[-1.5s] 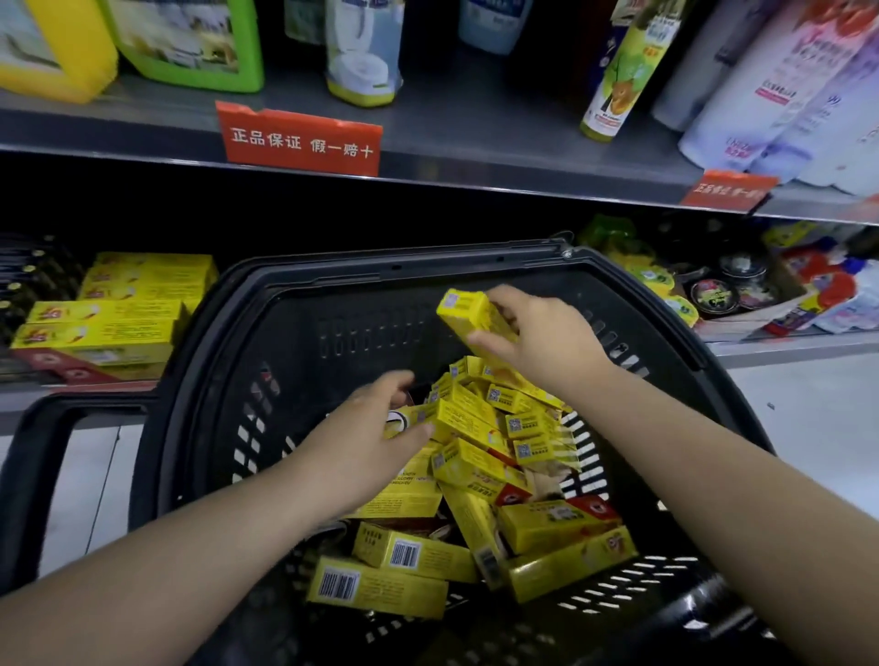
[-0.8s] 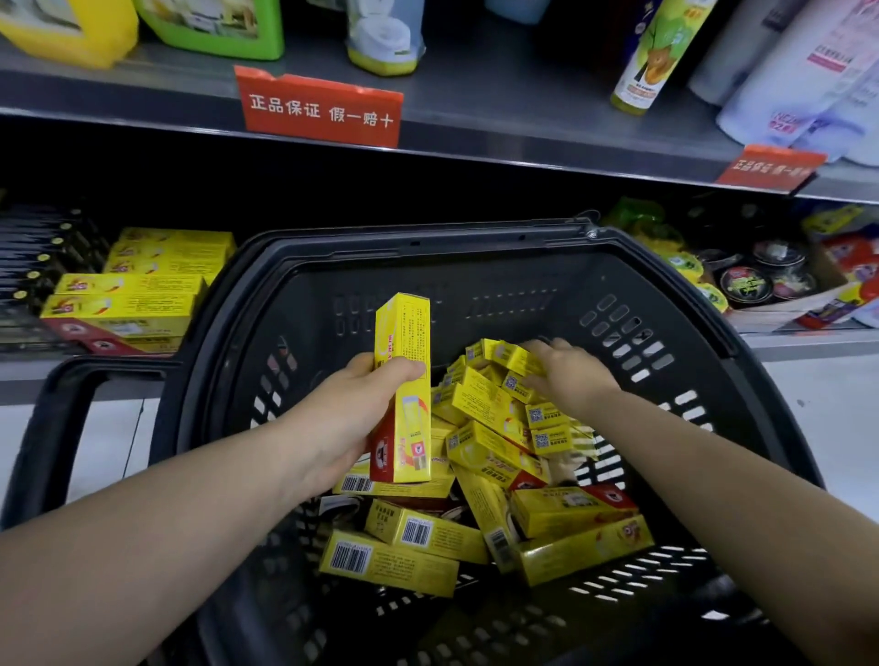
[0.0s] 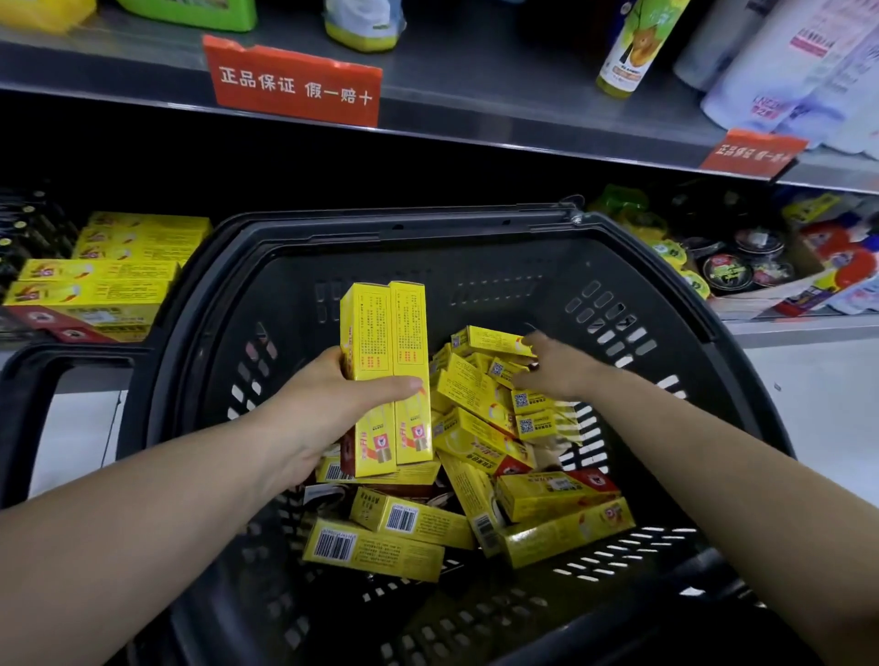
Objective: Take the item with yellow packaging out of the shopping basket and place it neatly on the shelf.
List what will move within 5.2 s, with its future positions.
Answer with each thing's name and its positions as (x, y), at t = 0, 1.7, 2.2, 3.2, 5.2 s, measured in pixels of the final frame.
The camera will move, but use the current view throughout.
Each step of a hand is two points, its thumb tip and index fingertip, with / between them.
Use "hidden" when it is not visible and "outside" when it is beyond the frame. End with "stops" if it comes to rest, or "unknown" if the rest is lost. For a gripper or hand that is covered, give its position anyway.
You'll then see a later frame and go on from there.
yellow and red carton: (368, 380) outside outside outside (125, 219)
yellow and red carton: (411, 371) outside outside (53, 282) (115, 232)
yellow and red carton: (496, 345) (1, 252) (120, 200) hidden (108, 250)
left hand: (421, 383)/(397, 359) outside outside outside/(20, 272) unknown
right hand: (511, 378)/(527, 340) (8, 126)/(83, 235) (121, 185)/(172, 175) (28, 260)/outside (149, 219)/(154, 207)

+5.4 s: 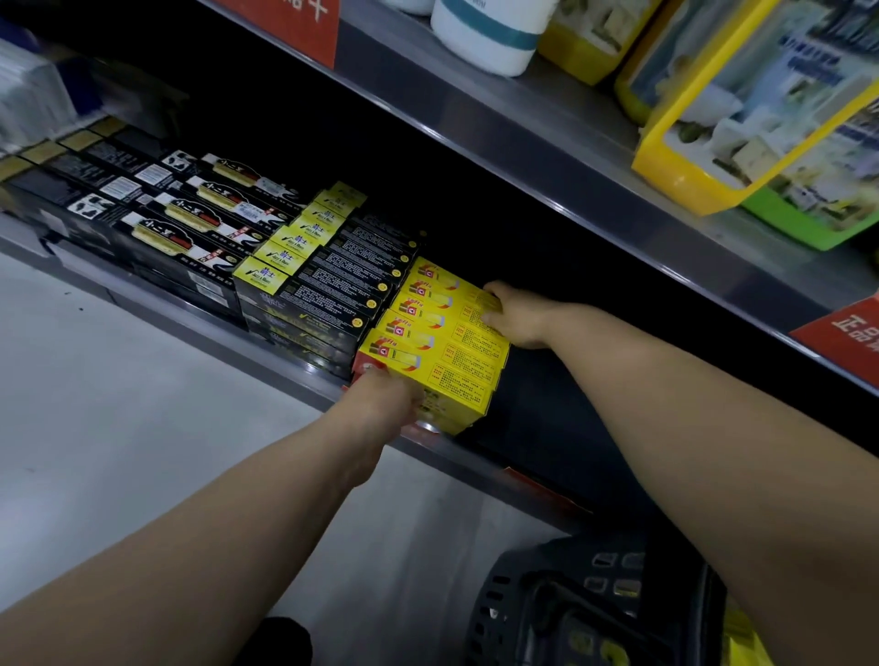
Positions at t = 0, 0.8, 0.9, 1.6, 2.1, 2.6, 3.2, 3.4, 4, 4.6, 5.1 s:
left hand: (418, 402)/(422, 399) outside outside outside outside outside outside outside outside outside outside
right hand: (478, 315)/(484, 281) outside outside outside outside outside outside outside outside outside outside

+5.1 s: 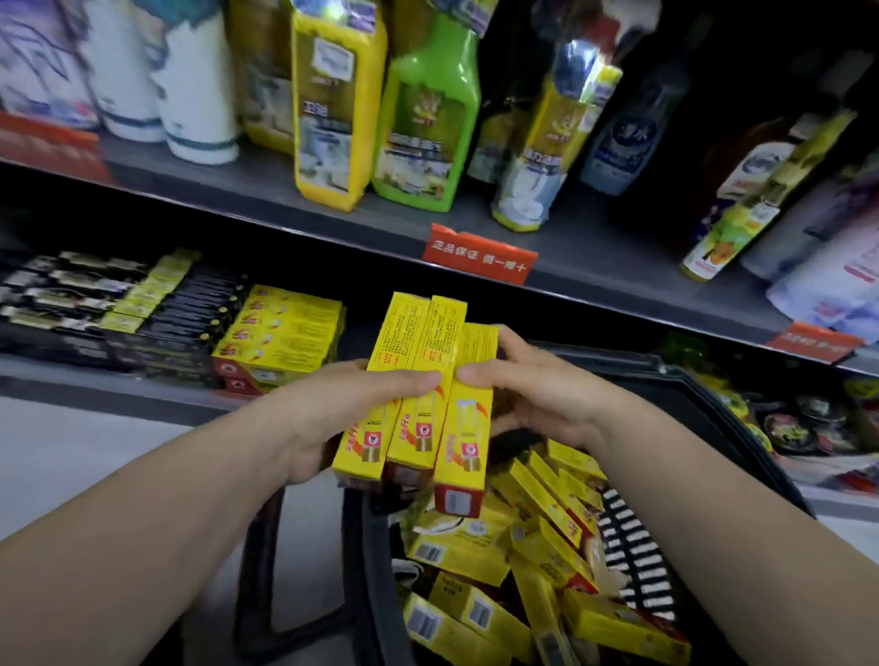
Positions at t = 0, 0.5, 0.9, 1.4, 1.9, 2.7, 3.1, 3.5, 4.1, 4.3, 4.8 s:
yellow and red carton: (380, 389) (151, 326) (147, 343) (182, 352) (180, 339) (155, 338) (183, 335) (287, 286) (273, 317) (268, 313) (275, 320)
yellow and red carton: (427, 387) (187, 325) (178, 334) (211, 341) (218, 331) (259, 340) stops
yellow and red carton: (467, 417) (245, 334) (286, 277) (276, 284) hidden hidden hidden hidden hidden hidden hidden
left hand: (447, 388)/(435, 388) (209, 325)/(208, 320) (192, 327)/(180, 334) (217, 341)/(207, 343) (217, 330)/(220, 335) (147, 298)/(171, 322) (189, 297)/(198, 333) (199, 340)/(221, 356) (257, 367)/(267, 364) (242, 369)/(253, 367) (443, 410)/(460, 416)
right hand: (456, 374)/(448, 338) (302, 289)/(319, 321) (323, 290)/(349, 292) (318, 299)/(318, 284) (247, 337)/(216, 263) (272, 357)/(301, 322) (224, 341)/(183, 261) (293, 296)/(312, 275) (286, 363)/(286, 310) (285, 346)/(288, 294) (486, 453)/(473, 405)

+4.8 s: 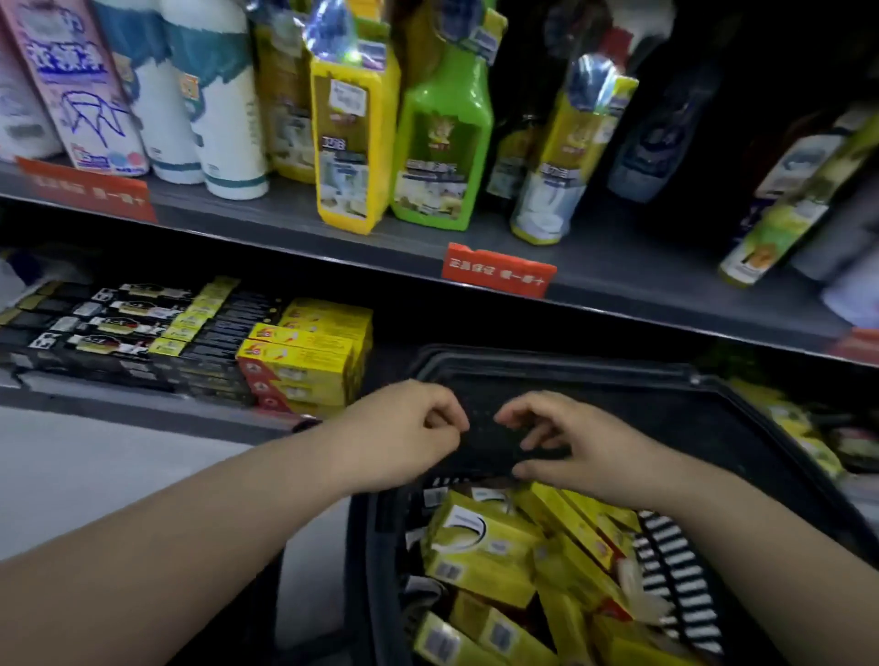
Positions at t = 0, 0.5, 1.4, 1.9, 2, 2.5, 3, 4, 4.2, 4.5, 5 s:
yellow and red carton: hidden (564, 567) (529, 554) (525, 539) (514, 538) (492, 531) (492, 529) (350, 420) (244, 372) (190, 372) (211, 368)
yellow and red carton: hidden (681, 665) (659, 660) (562, 532) (555, 532) (529, 530) (530, 526) (394, 410) (279, 359) (216, 354) (233, 351)
yellow and red carton: hidden hidden (591, 539) (575, 526) (572, 524) (561, 515) (562, 530) (473, 468) (387, 379) (303, 327) (310, 323)
left hand: (458, 430)/(475, 435) (548, 556)/(556, 562) (545, 540)/(541, 537) (551, 497)/(555, 522) (559, 502)/(553, 523) (536, 499)/(520, 506) (537, 499)/(524, 506) (413, 376)/(403, 391) (296, 331)/(295, 359) (223, 334)/(231, 360) (235, 335)/(235, 354)
right hand: (504, 474)/(489, 424) (577, 591)/(566, 538) outside/(628, 615) (554, 518)/(539, 527) (556, 517)/(541, 526) (565, 564)/(568, 501) (584, 563)/(578, 515) (466, 405)/(462, 380) (397, 323)/(416, 362) (334, 300)/(344, 319) (334, 325)/(342, 320)

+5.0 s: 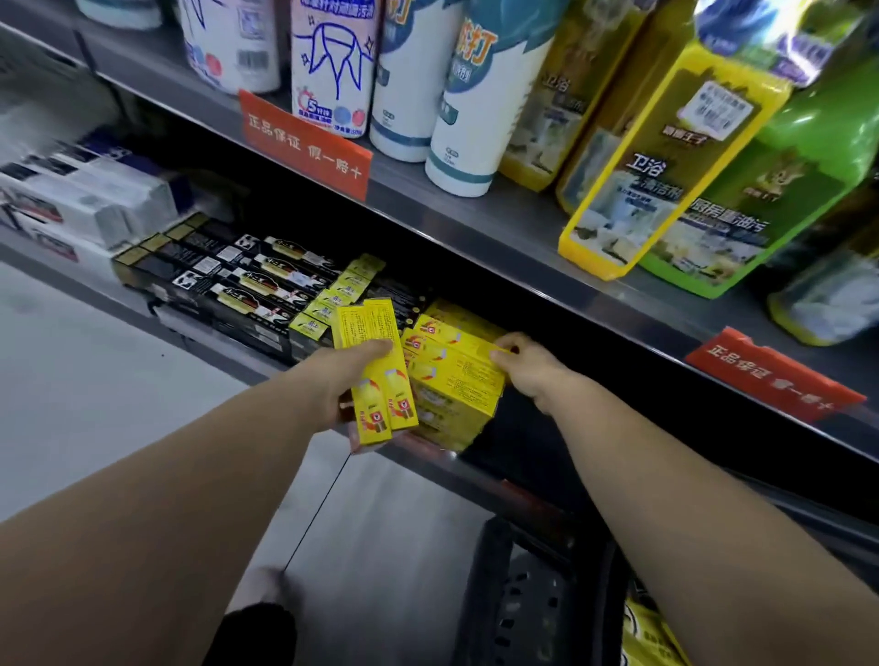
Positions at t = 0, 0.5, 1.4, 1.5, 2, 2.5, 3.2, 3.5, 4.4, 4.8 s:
yellow and red carton: (361, 375) (369, 379) (409, 369) (412, 368) (449, 369) (480, 305) (476, 315) stops
yellow and red carton: (391, 364) (412, 371) (462, 322) (458, 327) (462, 328) stops
yellow and red carton: outside outside outside outside outside outside outside outside (616, 656) (629, 641)
yellow and red carton: hidden hidden hidden hidden hidden hidden hidden hidden outside (736, 657)
left hand: (394, 343)/(385, 362) (423, 357)/(409, 370) (412, 330)/(425, 356) (416, 328)/(426, 355) (456, 319)/(451, 343) (456, 396)/(476, 352) (538, 401)/(547, 386) (743, 642)/(757, 637) (726, 639)/(681, 640) (717, 613)/(687, 619)
right hand: (487, 351)/(491, 345) (444, 377)/(436, 296) (487, 338)/(493, 315) (481, 342)/(483, 325) (465, 383)/(466, 336) (505, 319)/(507, 297) (574, 404)/(565, 387) (722, 591)/(715, 577) outside (782, 663)/(755, 607)

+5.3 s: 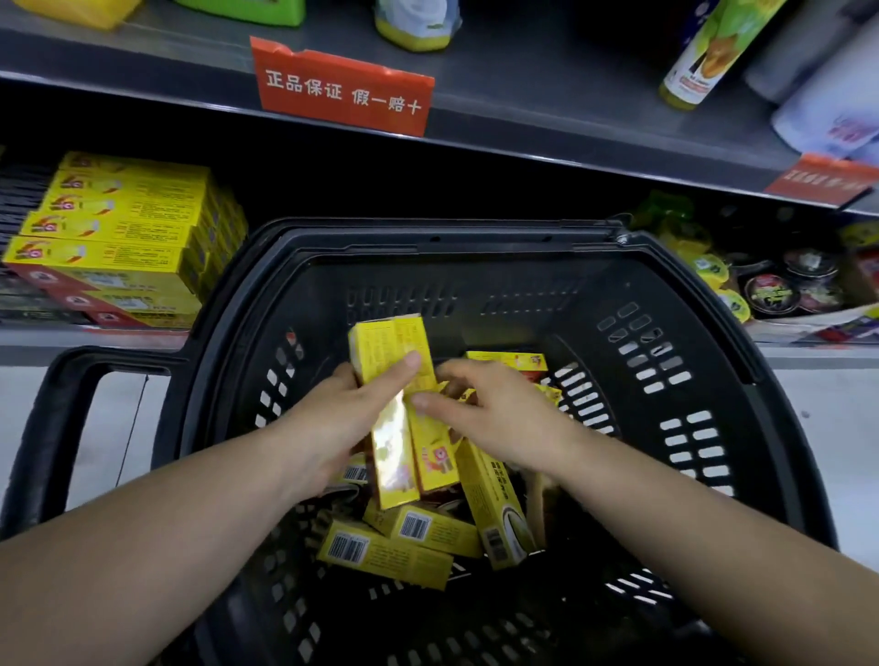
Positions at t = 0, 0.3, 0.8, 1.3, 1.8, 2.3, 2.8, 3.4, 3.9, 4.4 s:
yellow and red carton: (385, 415) (365, 420) (373, 414) (269, 367) outside outside (44, 258) (45, 257) (30, 274) outside
yellow and red carton: (426, 402) (407, 411) (412, 406) (274, 366) outside outside outside outside outside (64, 212)
yellow and red carton: (507, 364) (509, 374) (487, 381) (352, 332) outside (5, 168) (118, 127) (133, 153) (104, 146) (64, 137)
left hand: (422, 359)/(409, 369) (420, 399)/(400, 382) (424, 386)/(395, 364) (286, 344)/(326, 331) outside outside (3, 197)/(15, 224) (7, 198)/(13, 219) outside/(38, 241) outside
right hand: (405, 400)/(427, 403) (500, 390)/(495, 366) (479, 383)/(503, 365) (311, 218)/(316, 223) (30, 103)/(102, 192) (68, 191)/(102, 175) (151, 146)/(181, 118) (184, 157)/(169, 146) (56, 266)/outside (108, 234)/(153, 176)

